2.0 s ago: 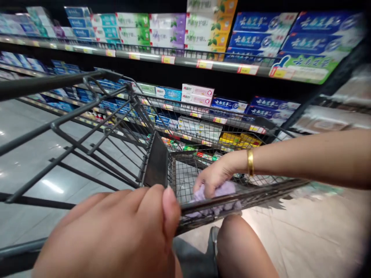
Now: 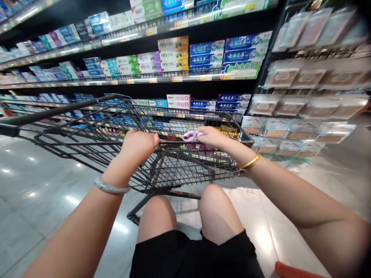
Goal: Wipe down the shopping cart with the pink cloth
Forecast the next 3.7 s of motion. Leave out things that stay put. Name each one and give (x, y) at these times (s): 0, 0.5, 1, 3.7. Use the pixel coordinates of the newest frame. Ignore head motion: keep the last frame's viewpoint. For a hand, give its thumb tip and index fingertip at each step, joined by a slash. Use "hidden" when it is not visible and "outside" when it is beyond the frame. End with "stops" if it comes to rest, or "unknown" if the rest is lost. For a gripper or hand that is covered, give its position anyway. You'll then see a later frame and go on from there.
pink cloth: (195, 142) (211, 151) hidden (195, 159)
black wire shopping cart: (148, 151) (148, 147) (150, 143) (154, 141)
left hand: (159, 137)/(154, 144) (187, 138)/(180, 145) (180, 139)/(173, 148) (191, 157)/(183, 167)
right hand: (195, 141)/(191, 141) (203, 154)/(203, 155) unknown

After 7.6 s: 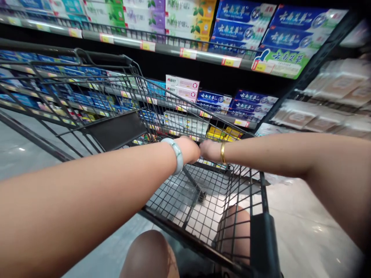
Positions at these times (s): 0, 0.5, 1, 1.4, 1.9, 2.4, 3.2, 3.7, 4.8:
pink cloth: hidden (211, 147) (239, 166) (258, 201) (286, 182) (262, 177) (252, 184) (256, 177) (249, 181)
black wire shopping cart: (150, 145) (151, 146) (152, 147) (155, 148) (188, 178) (214, 188) (230, 180) (231, 180) (236, 185)

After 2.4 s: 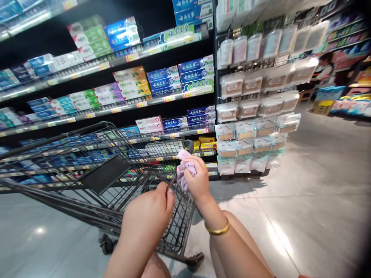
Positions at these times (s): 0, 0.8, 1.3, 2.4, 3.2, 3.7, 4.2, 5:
pink cloth: (185, 170) (188, 177) (192, 172) (192, 176) (192, 177) (186, 179) (183, 181) (180, 186)
black wire shopping cart: (119, 184) (138, 178) (140, 178) (143, 180) (139, 181) stops
right hand: (188, 167)/(184, 160) (193, 173)/(191, 165) (193, 171)/(192, 165) (192, 174)/(192, 166) (190, 178)/(190, 168) (185, 184)/(186, 172) (182, 189)/(183, 177) (177, 196)/(178, 183)

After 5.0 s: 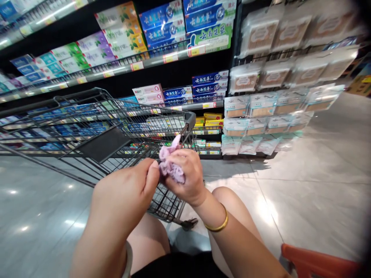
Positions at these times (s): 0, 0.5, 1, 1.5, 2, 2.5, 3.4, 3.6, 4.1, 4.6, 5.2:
pink cloth: (172, 162) (179, 158) (176, 175) (174, 168) (183, 156) (176, 164) (168, 170) (182, 159) (179, 162) (169, 172) (171, 168)
right hand: (168, 173)/(170, 158) (172, 169)/(173, 155) (176, 168)/(177, 152) (171, 166)/(175, 150) (179, 159)/(175, 152) (174, 164)/(172, 156) (165, 173)/(162, 163) (179, 160)/(177, 152) (177, 163)/(175, 153) (167, 173)/(166, 161) (168, 170)/(166, 158)

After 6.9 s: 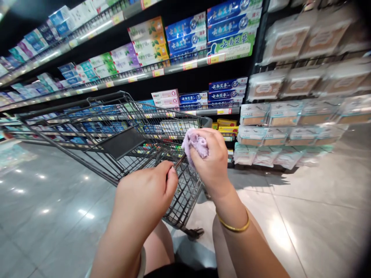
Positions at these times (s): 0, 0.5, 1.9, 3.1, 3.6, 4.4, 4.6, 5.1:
pink cloth: (195, 146) (188, 152) (196, 159) (195, 161) (199, 162) (200, 158) (186, 173) (187, 171)
right hand: (190, 147)/(188, 136) (188, 149)/(188, 137) (193, 165)/(192, 154) (193, 160)/(197, 153) (195, 163)/(201, 150) (194, 161)/(202, 146) (184, 174)/(190, 156) (185, 175)/(187, 158)

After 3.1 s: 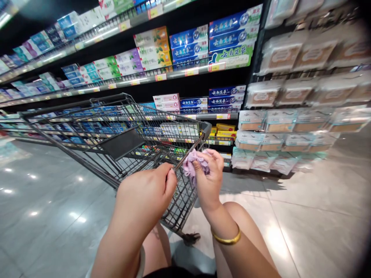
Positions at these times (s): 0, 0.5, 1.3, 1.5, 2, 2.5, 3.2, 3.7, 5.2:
pink cloth: (195, 164) (199, 164) (200, 160) (188, 174) (188, 172) (195, 166) (186, 180) (187, 177) (181, 182)
left hand: (170, 171)/(168, 174) (171, 171)/(169, 175) (171, 171)/(167, 177) (170, 171)/(167, 176) (170, 171)/(167, 176) (169, 171)/(166, 176) (168, 172)/(165, 178) (168, 172)/(165, 178) (163, 175)/(160, 181)
right hand: (194, 163)/(198, 156) (195, 166)/(202, 153) (194, 163)/(202, 150) (185, 176)/(192, 158) (186, 177)/(188, 160) (192, 172)/(192, 157) (184, 182)/(183, 165) (183, 182)/(182, 164) (179, 185)/(178, 167)

